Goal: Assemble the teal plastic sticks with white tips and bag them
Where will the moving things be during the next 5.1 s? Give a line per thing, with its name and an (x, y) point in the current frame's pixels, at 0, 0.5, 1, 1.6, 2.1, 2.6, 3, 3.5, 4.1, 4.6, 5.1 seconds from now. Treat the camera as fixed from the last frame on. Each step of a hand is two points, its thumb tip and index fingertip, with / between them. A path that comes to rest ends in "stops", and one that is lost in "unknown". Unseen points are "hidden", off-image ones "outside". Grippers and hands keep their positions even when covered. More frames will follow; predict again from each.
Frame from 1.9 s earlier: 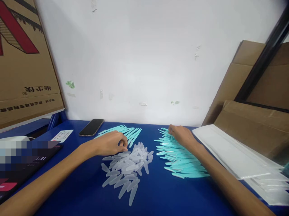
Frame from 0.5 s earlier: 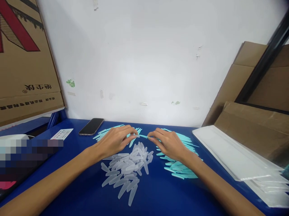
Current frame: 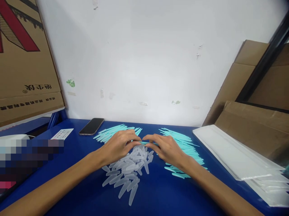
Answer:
teal plastic stick: (144, 143) (145, 132) (120, 131) hidden hidden hidden hidden hidden hidden hidden hidden
translucent white cap: (138, 143) (136, 133) hidden hidden hidden hidden hidden hidden hidden hidden hidden
teal plastic stick: hidden hidden hidden hidden hidden (170, 122) (147, 132) (141, 139) (141, 137) (143, 139) (143, 131)
translucent white cap: hidden hidden hidden hidden hidden (128, 130) (130, 131) (133, 135) (133, 132) (136, 137) (133, 131)
left hand: (140, 142)/(143, 143) (135, 134)/(137, 133) (123, 131)/(121, 132) (130, 149)/(124, 152) (130, 147)/(125, 151) (133, 131)/(131, 134) (135, 127)/(132, 131) (135, 128)/(131, 133) (135, 130)/(133, 139) (138, 135)/(137, 146) (132, 127)/(129, 140)
right hand: (148, 146)/(143, 139) (155, 131)/(153, 127) (173, 129)/(171, 129) (172, 132)/(172, 132) (172, 132)/(173, 132) (174, 125)/(172, 123) (166, 135)/(148, 129) (162, 143)/(142, 136) (152, 140)/(140, 135) (150, 141)/(143, 138) (155, 133)/(150, 128)

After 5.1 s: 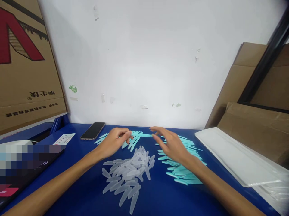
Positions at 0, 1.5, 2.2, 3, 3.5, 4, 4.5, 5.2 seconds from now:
teal plastic stick: hidden hidden (150, 137) (145, 140) (140, 130) hidden hidden hidden
translucent white cap: hidden (134, 152) (130, 135) (136, 140) (130, 132) hidden hidden hidden
left hand: (132, 131)/(129, 144) (137, 152)/(133, 157) (133, 135)/(135, 136) (138, 139)/(141, 140) (130, 135)/(132, 134) (126, 139)/(126, 139) (137, 152)/(138, 147) (135, 148)/(135, 149)
right hand: (155, 137)/(150, 131) (176, 135)/(176, 135) (158, 136)/(155, 137) (154, 140)/(151, 143) (163, 131)/(161, 132) (172, 135)/(173, 136) (173, 135)/(172, 137) (165, 131)/(166, 133)

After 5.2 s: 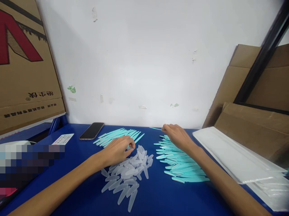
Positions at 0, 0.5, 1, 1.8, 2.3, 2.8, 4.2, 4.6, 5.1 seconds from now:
teal plastic stick: (158, 128) (149, 137) (146, 139) (143, 143) (142, 138) hidden hidden hidden hidden
translucent white cap: (131, 146) (128, 137) (136, 138) (136, 143) (134, 139) hidden hidden hidden hidden
teal plastic stick: hidden hidden hidden hidden hidden hidden (171, 133) (155, 130) (144, 138)
left hand: (133, 148)/(134, 149) (130, 134)/(133, 138) (134, 138)/(139, 137) (137, 143)/(144, 139) (133, 140)/(138, 138) (123, 139)/(124, 142) (137, 149)/(137, 150) (134, 137)/(135, 135) (133, 133)/(133, 134)
right hand: (164, 131)/(165, 132) (154, 139)/(152, 138) (153, 141)/(149, 139) (149, 144)/(144, 143) (153, 137)/(149, 133) unknown

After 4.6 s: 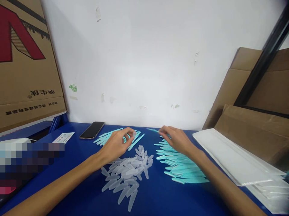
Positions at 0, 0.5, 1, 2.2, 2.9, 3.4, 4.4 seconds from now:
teal plastic stick: (155, 131) (145, 138) (144, 141) hidden hidden hidden hidden
translucent white cap: (133, 134) (133, 136) (136, 139) hidden hidden hidden hidden
teal plastic stick: hidden hidden hidden hidden hidden (171, 130) (144, 144)
left hand: (135, 137)/(136, 135) (134, 133)/(133, 134) (140, 139)/(140, 142) (125, 137)/(125, 138) (134, 150)/(134, 153) (134, 147)/(134, 149) (140, 140)/(139, 143)
right hand: (162, 133)/(161, 133) (152, 142)/(151, 141) (151, 146)/(147, 144) (174, 137)/(173, 139) (172, 136)/(174, 138) (173, 130)/(174, 131) (150, 144)/(148, 143)

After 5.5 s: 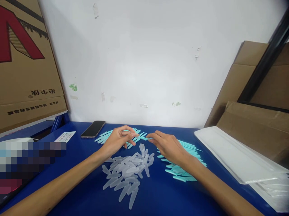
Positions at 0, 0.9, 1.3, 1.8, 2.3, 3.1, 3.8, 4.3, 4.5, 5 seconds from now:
teal plastic stick: (144, 139) (144, 145) hidden hidden hidden hidden hidden hidden hidden hidden
translucent white cap: (135, 136) (137, 146) hidden hidden hidden hidden hidden hidden hidden hidden
teal plastic stick: hidden hidden hidden hidden (168, 133) (165, 128) (153, 133) (150, 138) (147, 139) (145, 136)
left hand: (138, 134)/(135, 135) (141, 145)/(143, 146) (125, 135)/(123, 138) (134, 145)/(135, 146) (132, 145)/(133, 145) (129, 148)/(135, 151) (138, 137)/(135, 138) (137, 136)/(133, 138) (137, 136)/(134, 138) (136, 132)/(132, 135)
right hand: (152, 141)/(147, 138) (148, 146)/(142, 139) (170, 130)/(169, 130) (172, 135)/(172, 136) (173, 133)/(172, 133) (169, 130)/(168, 128) (158, 135)/(156, 134) (155, 140)/(151, 137) (153, 142)/(149, 138) (152, 142)/(146, 136)

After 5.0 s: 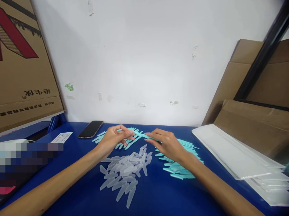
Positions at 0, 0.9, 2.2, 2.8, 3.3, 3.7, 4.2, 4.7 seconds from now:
translucent white cap: (133, 133) (134, 139) hidden hidden hidden hidden hidden hidden
teal plastic stick: hidden hidden hidden (169, 134) (169, 130) (168, 127) (167, 127) (164, 124)
translucent white cap: hidden hidden hidden (142, 147) (142, 147) (141, 146) (140, 146) (136, 141)
left hand: (133, 132)/(130, 135) (135, 139)/(137, 139) (139, 150)/(142, 154) (141, 152)/(146, 155) (141, 153)/(144, 158) (142, 150)/(138, 165) (142, 147)/(142, 159) (138, 145)/(141, 147)
right hand: (149, 141)/(144, 135) (149, 140)/(145, 133) (176, 137)/(174, 138) (175, 137)/(175, 137) (173, 133)/(174, 132) (172, 130)/(172, 128) (172, 130)/(171, 129) (171, 125)/(168, 125)

